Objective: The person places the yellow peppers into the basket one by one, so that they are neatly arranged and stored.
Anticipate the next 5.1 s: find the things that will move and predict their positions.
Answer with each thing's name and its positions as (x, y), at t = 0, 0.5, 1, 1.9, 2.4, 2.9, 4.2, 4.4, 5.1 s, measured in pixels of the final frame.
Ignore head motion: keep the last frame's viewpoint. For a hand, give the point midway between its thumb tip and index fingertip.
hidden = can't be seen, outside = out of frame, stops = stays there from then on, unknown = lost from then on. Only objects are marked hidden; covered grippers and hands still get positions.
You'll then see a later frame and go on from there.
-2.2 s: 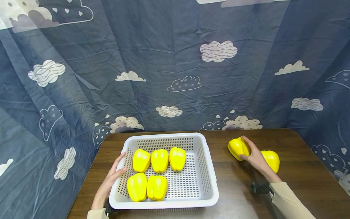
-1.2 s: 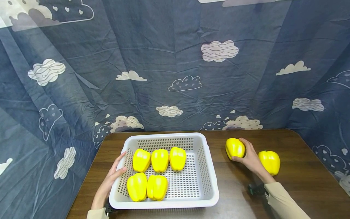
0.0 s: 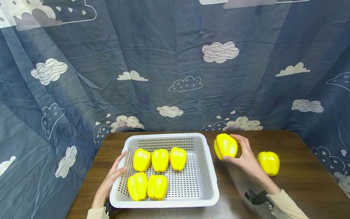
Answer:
yellow bell pepper: (226, 147) (213, 151) (199, 159) (185, 171) (181, 177) (179, 181) (178, 186) stops
right hand: (231, 145) (218, 150) (204, 157) (189, 168) (184, 175) (182, 178) (193, 167) (200, 163) (228, 156)

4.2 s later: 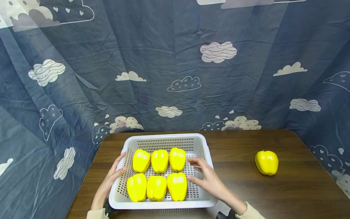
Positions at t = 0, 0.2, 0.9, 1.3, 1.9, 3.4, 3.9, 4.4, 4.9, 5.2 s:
yellow bell pepper: (267, 162) (267, 162) (267, 162) (267, 162) (267, 162) (265, 161) (265, 160) (256, 154) (246, 150) (240, 149)
right hand: (192, 167) (200, 163) (227, 155) (236, 154) (250, 153) (267, 156) (266, 157) (257, 151) (247, 148) (242, 147)

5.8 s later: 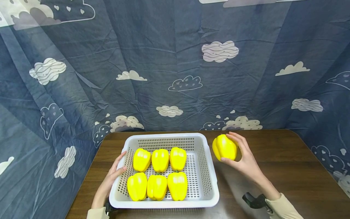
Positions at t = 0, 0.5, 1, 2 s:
yellow bell pepper: (225, 148) (211, 153) (198, 160) (193, 167)
right hand: (228, 146) (214, 151) (202, 157) (195, 164)

